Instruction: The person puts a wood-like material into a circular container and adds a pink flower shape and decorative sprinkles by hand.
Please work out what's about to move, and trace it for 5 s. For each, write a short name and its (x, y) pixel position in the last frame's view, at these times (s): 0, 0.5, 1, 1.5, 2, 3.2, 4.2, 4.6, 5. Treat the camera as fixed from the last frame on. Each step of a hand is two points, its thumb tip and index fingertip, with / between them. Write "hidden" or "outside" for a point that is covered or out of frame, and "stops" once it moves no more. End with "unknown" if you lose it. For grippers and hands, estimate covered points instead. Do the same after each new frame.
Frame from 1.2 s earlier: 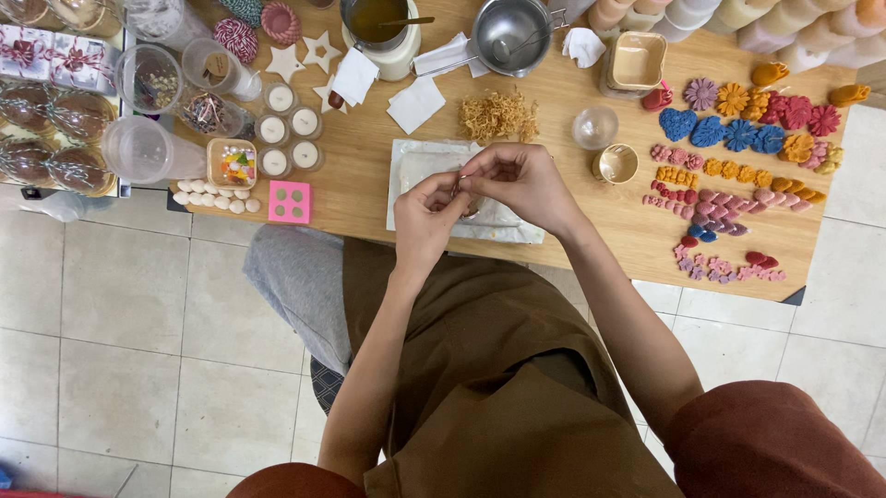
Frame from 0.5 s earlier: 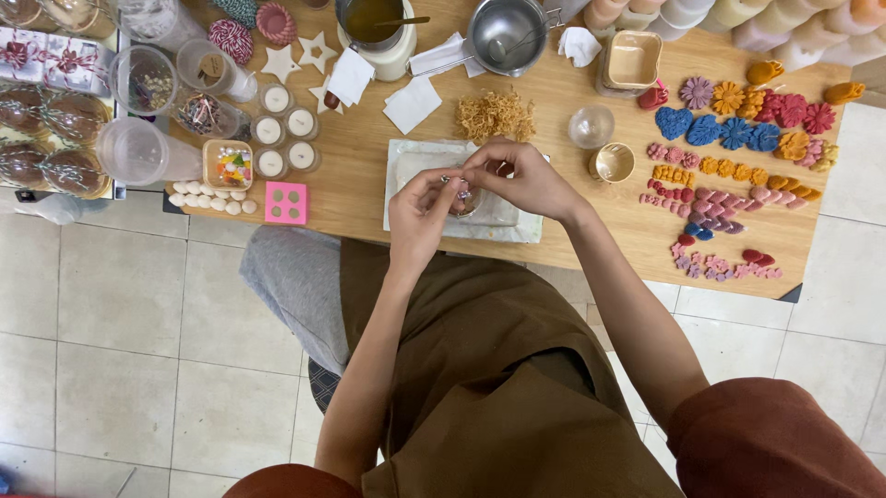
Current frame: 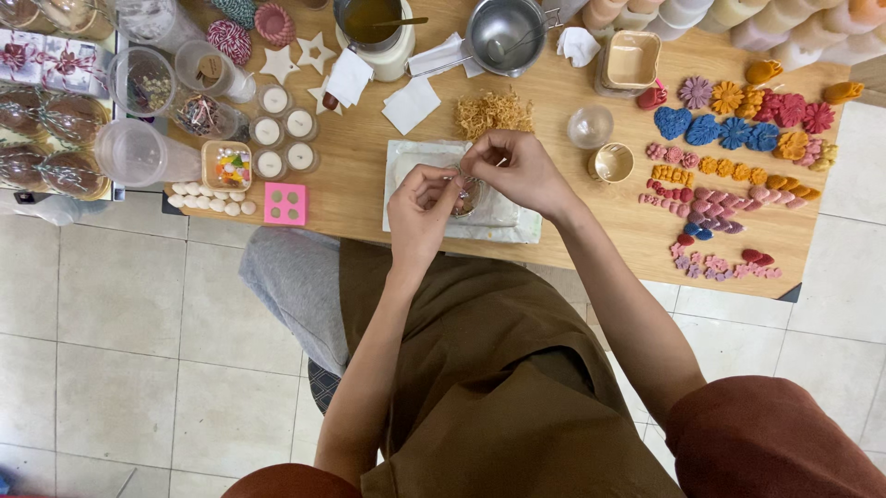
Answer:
left hand: (459, 182)/(456, 179) (461, 185)/(453, 183) (457, 191)/(447, 187) (452, 187)/(450, 192) (452, 190)/(451, 189) (443, 216)/(425, 187) (465, 217)/(430, 168) (460, 217)/(436, 178) (460, 218)/(434, 182)
right hand: (471, 165)/(469, 167) (473, 190)/(477, 189) (466, 193)/(473, 177) (465, 179)/(453, 172) (465, 182)/(462, 181) (483, 168)/(474, 149) (486, 163)/(477, 150) (473, 190)/(472, 180) (471, 194)/(471, 183)

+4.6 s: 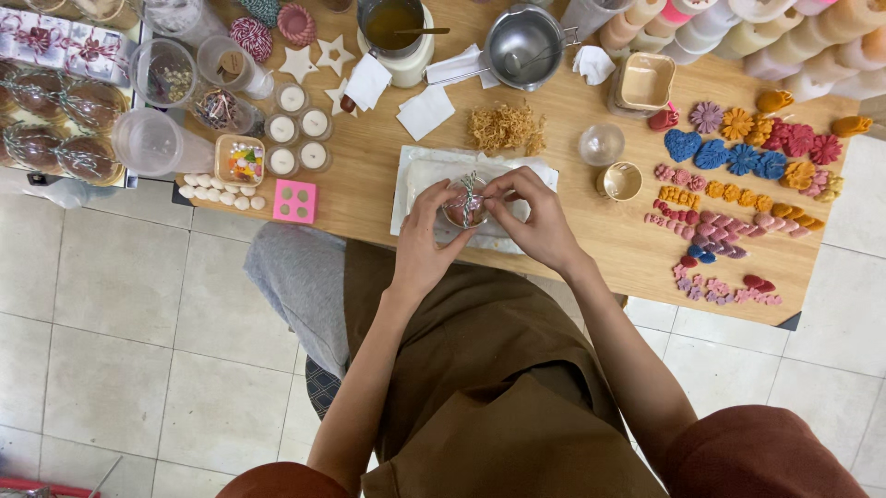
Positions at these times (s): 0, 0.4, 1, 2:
round clear container with domed lid: (464, 206) (463, 207) (467, 203) (436, 205)
green and white twine: (469, 196) (467, 197) (467, 196) (436, 197)
left hand: (473, 230)/(453, 190) (473, 231)/(450, 195) (470, 232)/(455, 190) (456, 231)/(416, 177)
right hand: (489, 204)/(487, 194) (486, 209)/(487, 197) (477, 229)/(486, 191) (486, 183)/(485, 161)

